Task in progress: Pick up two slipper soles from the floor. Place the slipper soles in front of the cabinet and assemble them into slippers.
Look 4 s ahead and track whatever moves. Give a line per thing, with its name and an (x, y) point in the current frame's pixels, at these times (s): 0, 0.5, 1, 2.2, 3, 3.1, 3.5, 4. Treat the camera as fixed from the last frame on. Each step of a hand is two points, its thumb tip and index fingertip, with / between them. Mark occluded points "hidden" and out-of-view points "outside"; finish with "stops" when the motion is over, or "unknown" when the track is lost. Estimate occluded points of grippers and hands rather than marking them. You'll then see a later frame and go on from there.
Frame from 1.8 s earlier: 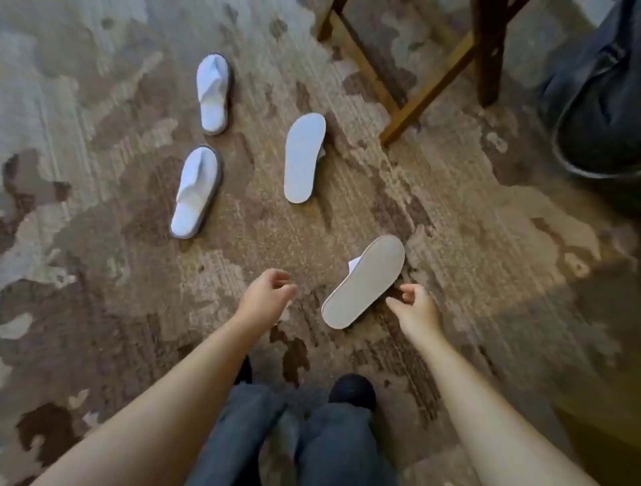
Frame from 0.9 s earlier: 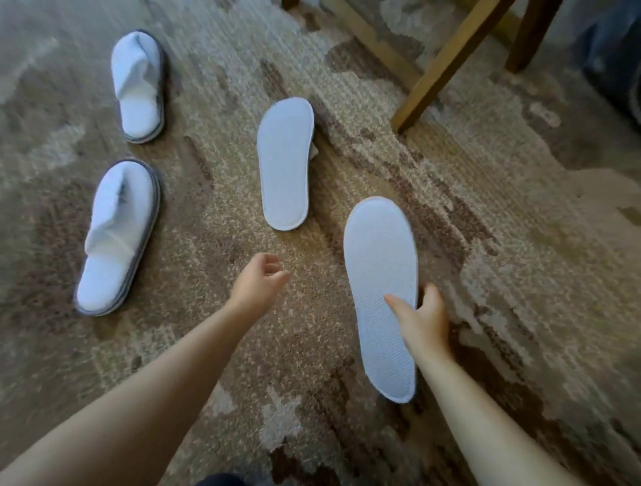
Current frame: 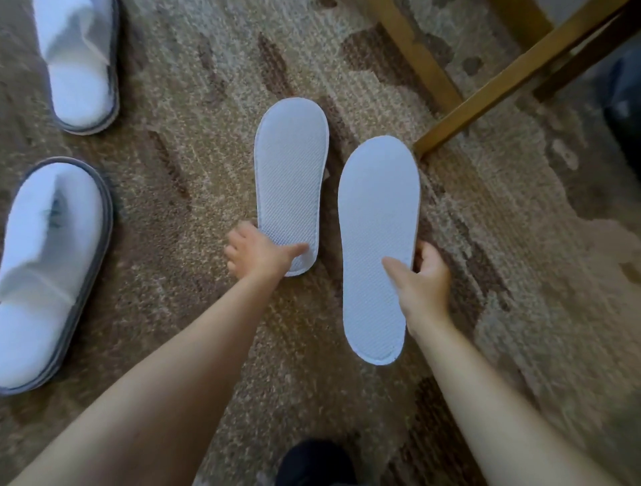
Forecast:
white slipper with grey trim: (378, 248) (389, 251) hidden hidden hidden hidden hidden outside
white slipper with grey trim: (290, 184) (276, 201) hidden hidden hidden hidden hidden hidden
left hand: (305, 241)/(246, 228) (253, 243)/(220, 226) unknown
right hand: (382, 256)/(393, 250) (397, 258)/(415, 248) unknown

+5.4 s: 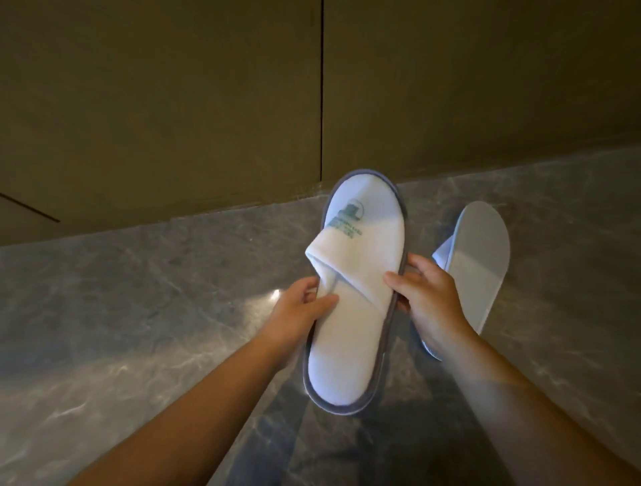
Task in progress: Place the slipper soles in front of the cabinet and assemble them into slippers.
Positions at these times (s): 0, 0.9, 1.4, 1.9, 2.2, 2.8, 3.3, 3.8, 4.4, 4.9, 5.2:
white slipper with grey trim: (473, 273) (473, 273) (473, 273) (482, 275) (460, 241) (287, 280) (270, 290) (280, 281) (280, 280) (274, 292) (274, 292)
white slipper with grey trim: (355, 289) (362, 257) (387, 259) (390, 263) (390, 263) (390, 263) (386, 264) (369, 267) (357, 269) (243, 225) (243, 225)
left hand: (335, 294)/(325, 281) (302, 335)/(287, 283) (303, 335)/(288, 283) (363, 330)/(349, 283) (421, 301)/(412, 270) (283, 316)/(271, 309) (300, 345)/(248, 294) (321, 352)/(279, 294) (321, 355)/(277, 295) (250, 368)/(228, 325) unknown
right hand: (381, 270)/(385, 253) (343, 318)/(374, 276) (370, 309)/(397, 278) (439, 312)/(485, 295) (446, 295)/(458, 273) (351, 311)/(353, 292) (370, 327)/(410, 285) (357, 328)/(393, 286) (348, 329)/(385, 286) (361, 330)/(367, 298) unknown

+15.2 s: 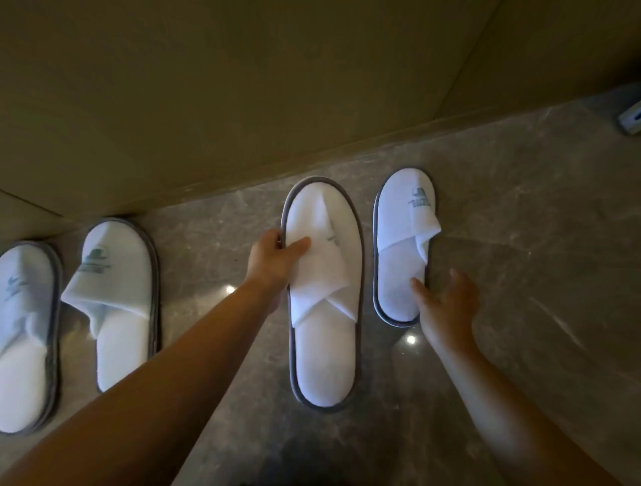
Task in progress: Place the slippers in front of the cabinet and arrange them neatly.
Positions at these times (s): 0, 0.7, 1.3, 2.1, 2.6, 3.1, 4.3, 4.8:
white slipper with grey trim: (322, 292) (326, 261) (338, 240) (348, 241) stops
white slipper with grey trim: (405, 246) (405, 246) (405, 246) (416, 239) (422, 234) (236, 288) (211, 278) (218, 277)
left hand: (309, 237)/(302, 238) (266, 302)/(252, 266) (280, 328)/(260, 270) (315, 311)/(299, 268) (364, 295)/(349, 273) (240, 314)/(237, 305) (254, 358)/(224, 304) (254, 358)/(233, 307)
right hand: (408, 275)/(441, 267) (322, 269)/(358, 238) (322, 293)/(343, 251) (405, 293)/(446, 273) (428, 281)/(436, 275) (287, 304)/(302, 284) (276, 320)/(278, 283) (276, 320)/(278, 282)

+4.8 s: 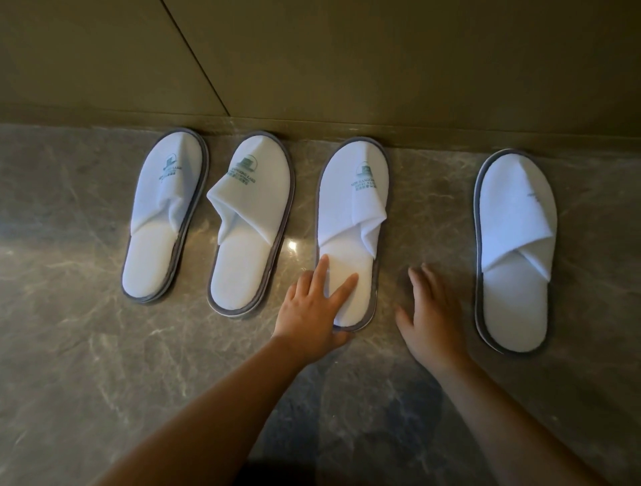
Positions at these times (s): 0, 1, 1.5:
white slipper with grey trim: (514, 251) (456, 237) (450, 237)
right hand: (391, 303)/(407, 264) (408, 301)/(468, 265) (403, 305)/(464, 267)

